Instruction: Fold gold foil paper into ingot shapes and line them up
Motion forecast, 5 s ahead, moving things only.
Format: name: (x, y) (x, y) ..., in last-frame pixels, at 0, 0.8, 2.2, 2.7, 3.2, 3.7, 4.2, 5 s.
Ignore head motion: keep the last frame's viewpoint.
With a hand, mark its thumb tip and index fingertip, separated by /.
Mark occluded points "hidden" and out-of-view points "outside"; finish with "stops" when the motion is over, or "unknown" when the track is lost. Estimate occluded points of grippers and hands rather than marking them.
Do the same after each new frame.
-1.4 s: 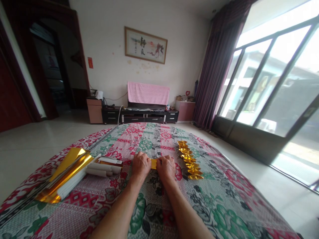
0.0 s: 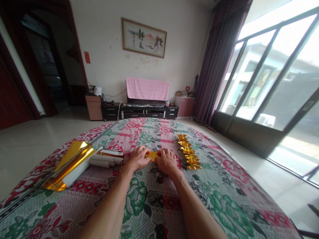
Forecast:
small gold foil sheet: (153, 156) (153, 156) (152, 149) (153, 152) (152, 152) (152, 150) (154, 156) (155, 149)
left hand: (149, 158)/(150, 155) (148, 156)/(150, 154) (151, 151)/(152, 143) (153, 149)/(155, 146) (151, 146)/(151, 150) (150, 147)/(150, 142) (150, 152)/(153, 152) (149, 149)/(153, 148)
right hand: (157, 157)/(158, 154) (157, 156)/(158, 155) (157, 153)/(156, 146) (157, 149)/(154, 148) (158, 149)/(156, 146) (160, 148)/(160, 144) (161, 152)/(157, 151) (160, 151)/(156, 151)

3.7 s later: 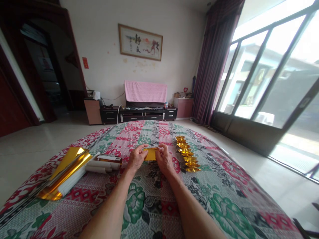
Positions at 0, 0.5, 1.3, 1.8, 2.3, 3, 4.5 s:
left hand: (148, 151)/(148, 146) (149, 156)/(152, 155) (147, 153)/(151, 151) (151, 153)/(153, 152) (151, 152)/(152, 149) (150, 151)/(150, 146) (150, 151)/(151, 149)
right hand: (158, 152)/(158, 147) (160, 155)/(155, 155) (158, 155)/(154, 155) (158, 153)/(154, 152) stops

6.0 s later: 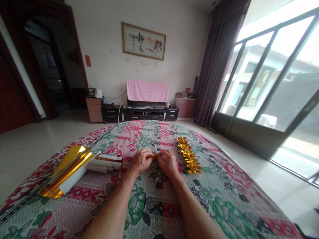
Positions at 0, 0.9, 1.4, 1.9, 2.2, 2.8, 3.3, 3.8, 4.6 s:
left hand: (152, 158)/(154, 157) (149, 160)/(153, 159) (150, 161)/(153, 158) (147, 163)/(152, 158) (143, 163)/(152, 158) (150, 162)/(153, 160) (153, 161)/(155, 164) (149, 158)/(150, 162) (148, 156)/(151, 154)
right hand: (160, 156)/(157, 156) (160, 161)/(156, 160) (160, 161)/(156, 161) (160, 162)/(156, 159) (161, 162)/(156, 160) (161, 162)/(156, 160) (160, 162)/(156, 161) stops

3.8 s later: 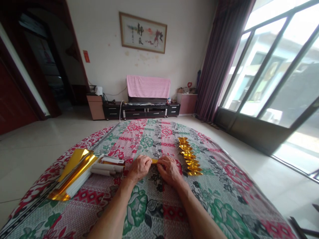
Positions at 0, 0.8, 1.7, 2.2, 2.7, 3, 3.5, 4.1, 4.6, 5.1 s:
left hand: (150, 160)/(151, 163) (150, 157)/(152, 156) (149, 159)/(150, 161) (150, 159)/(151, 161) (150, 159)/(151, 160) (149, 159)/(150, 152) stops

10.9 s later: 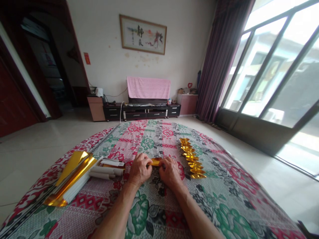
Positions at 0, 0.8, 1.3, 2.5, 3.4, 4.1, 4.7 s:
left hand: (149, 164)/(152, 164) (149, 164)/(150, 167) (149, 163)/(148, 168) stops

